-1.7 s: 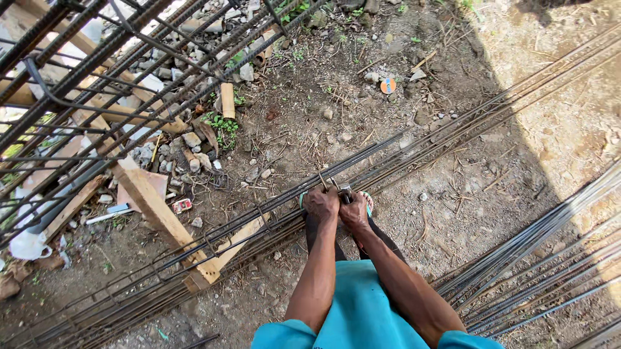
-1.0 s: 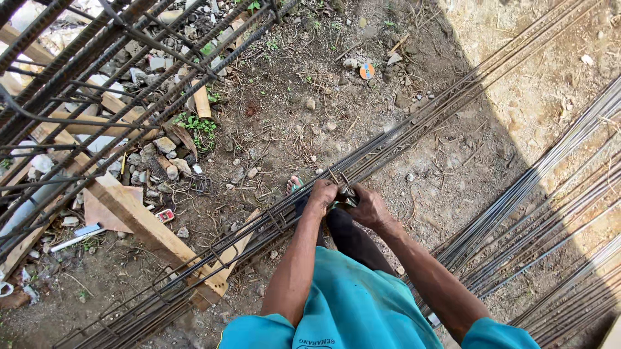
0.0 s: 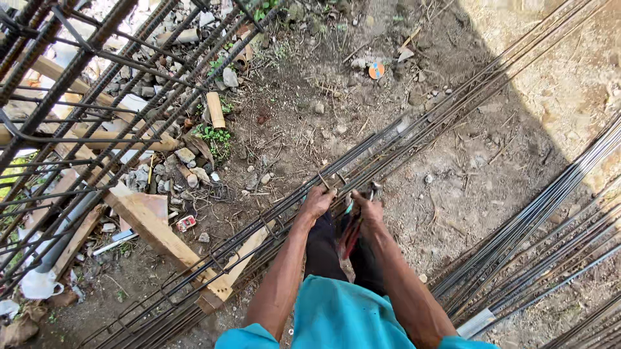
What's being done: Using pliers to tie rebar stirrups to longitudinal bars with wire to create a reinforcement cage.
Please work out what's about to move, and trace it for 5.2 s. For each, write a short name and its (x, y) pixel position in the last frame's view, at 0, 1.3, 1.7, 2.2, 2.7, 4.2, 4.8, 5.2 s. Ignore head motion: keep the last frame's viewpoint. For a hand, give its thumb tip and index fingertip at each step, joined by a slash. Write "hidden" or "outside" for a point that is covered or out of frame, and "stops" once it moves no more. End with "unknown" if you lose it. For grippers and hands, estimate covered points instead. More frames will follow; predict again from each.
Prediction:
red-handled tying pliers: (357, 219) (363, 233) (347, 208) (367, 235) (366, 235) (385, 161) (545, 164) (384, 207)
long narrow rebar cage: (223, 255) (199, 270) stops
thin piece of tie wire: hidden hidden hidden hidden hidden (347, 236) (300, 241) (362, 237)
left hand: (332, 194)/(331, 205) (331, 221)/(331, 209) (360, 213)/(350, 215) (351, 195)/(358, 211) (359, 200)/(361, 212) (355, 263)/(357, 240) (302, 280)/(301, 260) (358, 255)/(364, 243)
right hand: (354, 195)/(354, 201) (352, 241)/(342, 227) (357, 232)/(357, 211) (360, 261)/(361, 263) (369, 262)/(366, 255) (388, 197)/(377, 155) (494, 184)/(483, 192) (351, 226)/(343, 230)

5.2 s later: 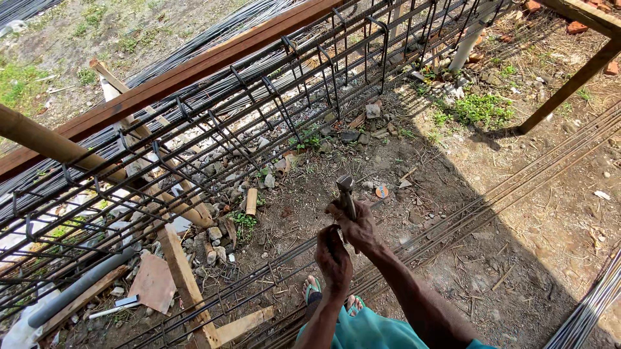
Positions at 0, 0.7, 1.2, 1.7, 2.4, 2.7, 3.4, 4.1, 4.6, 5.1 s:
red-handled tying pliers: (348, 204) (332, 250) (354, 232) (346, 229) (331, 223) (331, 224) (325, 222) (319, 214) stops
long narrow rebar cage: (194, 313) (194, 313) (212, 310) (210, 298) (212, 298) (214, 301) (212, 300) (214, 298) (212, 296) (209, 303)
thin piece of tie wire: (337, 228) (312, 245) hidden hidden (315, 220) (315, 224) (309, 223) (307, 217) hidden hidden
left hand: (333, 238)/(339, 235) (309, 245)/(313, 242) (316, 232)/(315, 239) (310, 227)/(309, 228) (313, 213)/(309, 230) (308, 212)/(305, 226) (308, 212)/(307, 217) (305, 212)/(306, 215) (308, 214)/(310, 214) (317, 215)/(309, 222)
right hand: (330, 211)/(325, 217) (324, 263)/(322, 264) (348, 239)/(348, 243) (342, 235)/(345, 239) (327, 233)/(327, 237) (323, 230)/(325, 234) (317, 229)/(321, 229) (308, 219)/(315, 225) (308, 215)/(314, 222) (309, 220)/(310, 224)

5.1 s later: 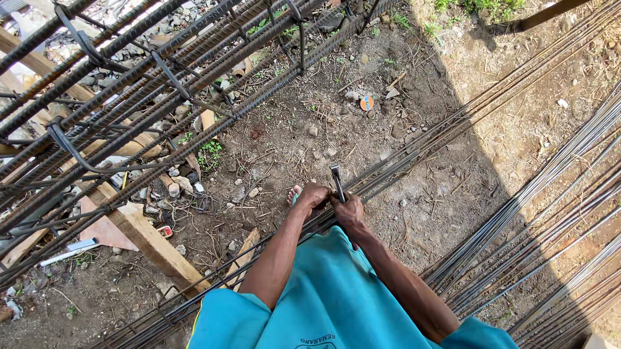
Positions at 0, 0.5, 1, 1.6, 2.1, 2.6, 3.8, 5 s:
red-handled tying pliers: (341, 193) (342, 193) (335, 189) (326, 201) (326, 187) (309, 191) (492, 94) (344, 166)
long narrow rebar cage: (209, 283) (207, 284) (204, 279) (194, 289) (187, 296) (183, 299) (173, 299) (167, 312)
thin piece of tie wire: hidden hidden hidden hidden hidden hidden (324, 184) (313, 161)
left hand: (336, 192)/(319, 190) (337, 190)/(339, 193) (331, 194)/(327, 201) (314, 181)/(321, 188) (330, 206)/(326, 206) (330, 207)/(326, 202) (327, 192)/(329, 192) (315, 182)/(323, 186)
right hand: (330, 203)/(330, 205) (330, 203)/(331, 203) (330, 203)/(331, 206) (326, 215)/(336, 206) (329, 207)/(339, 209) (324, 207)/(325, 204) (496, 67)/(487, 65) (354, 181)/(347, 179)

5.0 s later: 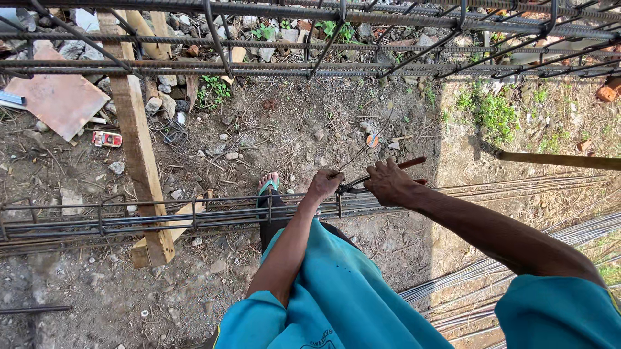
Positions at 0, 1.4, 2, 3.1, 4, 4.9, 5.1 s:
red-handled tying pliers: (380, 177) (383, 199) (377, 225) (356, 298) outside outside outside
long narrow rebar cage: (136, 217) outside stops
thin piece of tie wire: (353, 158) hidden hidden (338, 296) hidden hidden hidden
left hand: (345, 177)/(347, 184) (372, 197)/(379, 190) (368, 226)/(371, 215) (344, 292)/(337, 299) (169, 343)/(181, 344) outside outside
right hand: (384, 194)/(374, 190) (398, 218)/(398, 203) (383, 244)/(384, 249) (373, 307)/(373, 301) outside/(294, 344) outside outside

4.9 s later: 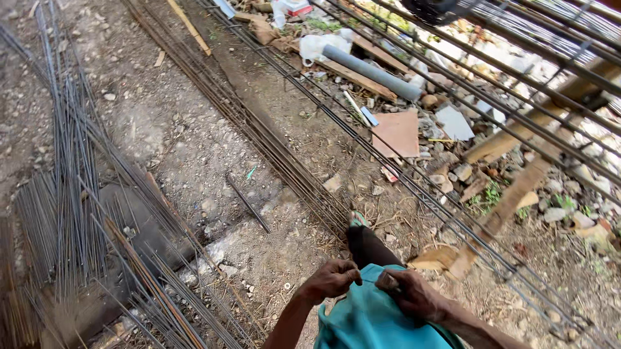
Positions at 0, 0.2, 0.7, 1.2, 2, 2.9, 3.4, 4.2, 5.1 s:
red-handled tying pliers: (390, 283) (364, 230) (348, 139) (300, 94) (215, 1) (232, 1) (227, 0) (232, 5) hidden
long narrow rebar cage: (340, 118) (340, 118) (340, 118) (340, 118) (340, 118) outside outside outside outside
left hand: (362, 275)/(360, 289) (340, 228)/(341, 239) (273, 169)/(279, 173) (216, 151)/(220, 155) (213, 10)/(216, 16) outside outside outside outside
right hand: (387, 292)/(388, 297) (358, 238)/(358, 241) (340, 143)/(349, 149) (292, 94)/(298, 99) (211, 2)/(215, 8) (228, 2)/(232, 2) (221, 2)/(225, 9) (225, 6)/(228, 14) unknown

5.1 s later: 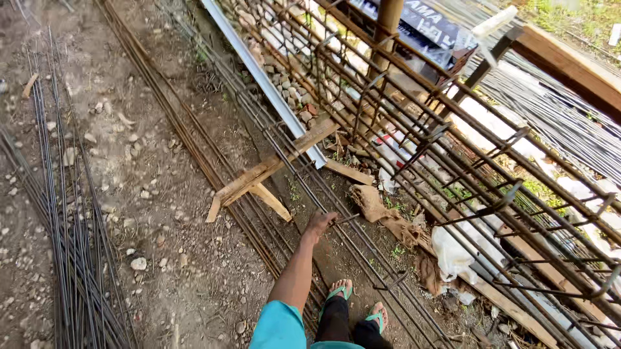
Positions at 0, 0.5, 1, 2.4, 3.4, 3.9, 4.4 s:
long narrow rebar cage: (320, 202) (301, 208) (332, 257) outside outside outside hidden
left hand: (336, 219)/(332, 220) (318, 237)/(313, 237) (313, 269)/(320, 266) (343, 295)/(365, 274) (362, 328)/(375, 314) unknown

